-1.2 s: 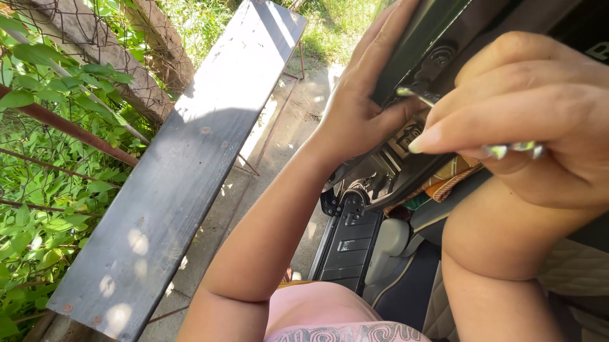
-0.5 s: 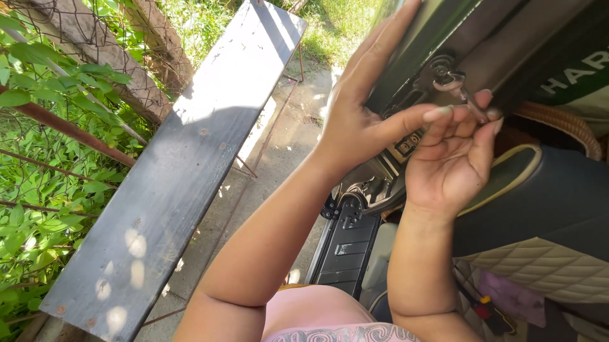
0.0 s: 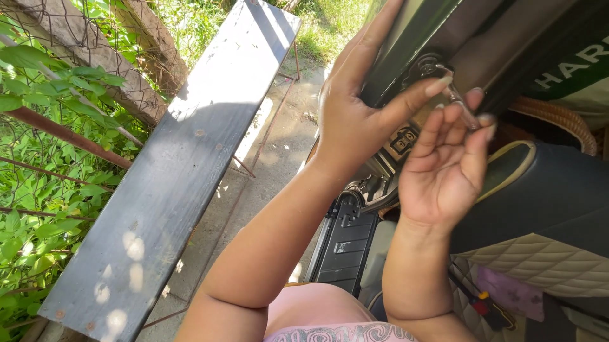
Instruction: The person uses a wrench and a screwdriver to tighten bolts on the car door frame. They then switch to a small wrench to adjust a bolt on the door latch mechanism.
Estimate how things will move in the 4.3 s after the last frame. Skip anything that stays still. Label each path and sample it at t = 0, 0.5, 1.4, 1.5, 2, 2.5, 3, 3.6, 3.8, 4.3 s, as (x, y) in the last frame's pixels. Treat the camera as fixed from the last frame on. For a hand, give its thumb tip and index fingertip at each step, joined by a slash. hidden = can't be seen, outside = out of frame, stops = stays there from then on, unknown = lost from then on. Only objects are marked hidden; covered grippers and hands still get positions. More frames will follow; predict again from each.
small silver wrench: (460, 101) (510, 72) (488, 93) (484, 98) (487, 93) (463, 98) (511, 64) (463, 120) (425, 145) (428, 135)
left hand: (439, 83)/(395, 2) (433, 76)/(395, 6) (415, 88)/(394, 13) (416, 89)/(394, 9) (423, 106)/(393, 13) (427, 80)/(395, 3) (438, 98)/(394, 11) (411, 101)/(393, 11) (411, 100)/(392, 20) (409, 99)/(390, 13)
right hand: (485, 137)/(484, 117) outside/(573, 70) (531, 120)/(531, 100) (527, 123)/(520, 110) (526, 119)/(526, 100) (494, 137)/(492, 113) (607, 112)/(518, 54) (532, 151)/(530, 137) (474, 159)/(458, 156) (461, 147)/(450, 145)

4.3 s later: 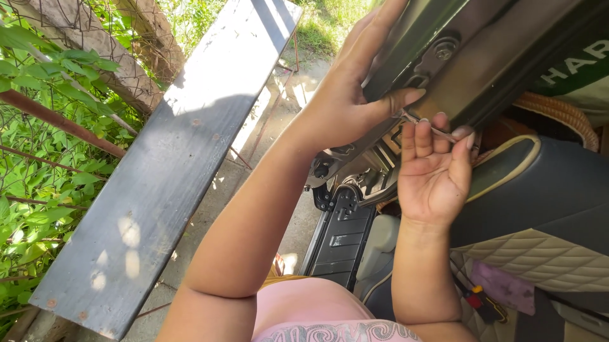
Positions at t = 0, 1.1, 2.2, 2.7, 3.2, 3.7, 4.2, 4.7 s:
small silver wrench: (433, 129) (450, 111) (452, 134) (439, 120) (440, 124) (442, 117) (381, 176) (439, 153)
left hand: (417, 90)/outside (422, 91)/outside (406, 103)/(388, 7) (407, 148)/(401, 9) (422, 133)/(397, 5) (428, 124)/(402, 4) (408, 91)/(406, 4) (356, 132)/(394, 25)
right hand: (466, 143)/(456, 140) (559, 88)/(501, 128) (564, 138)/(511, 163) (545, 132)/(499, 153) (543, 140)/(499, 156) (553, 129)/(506, 145) (340, 170)/(387, 178) (412, 122)/(421, 130)

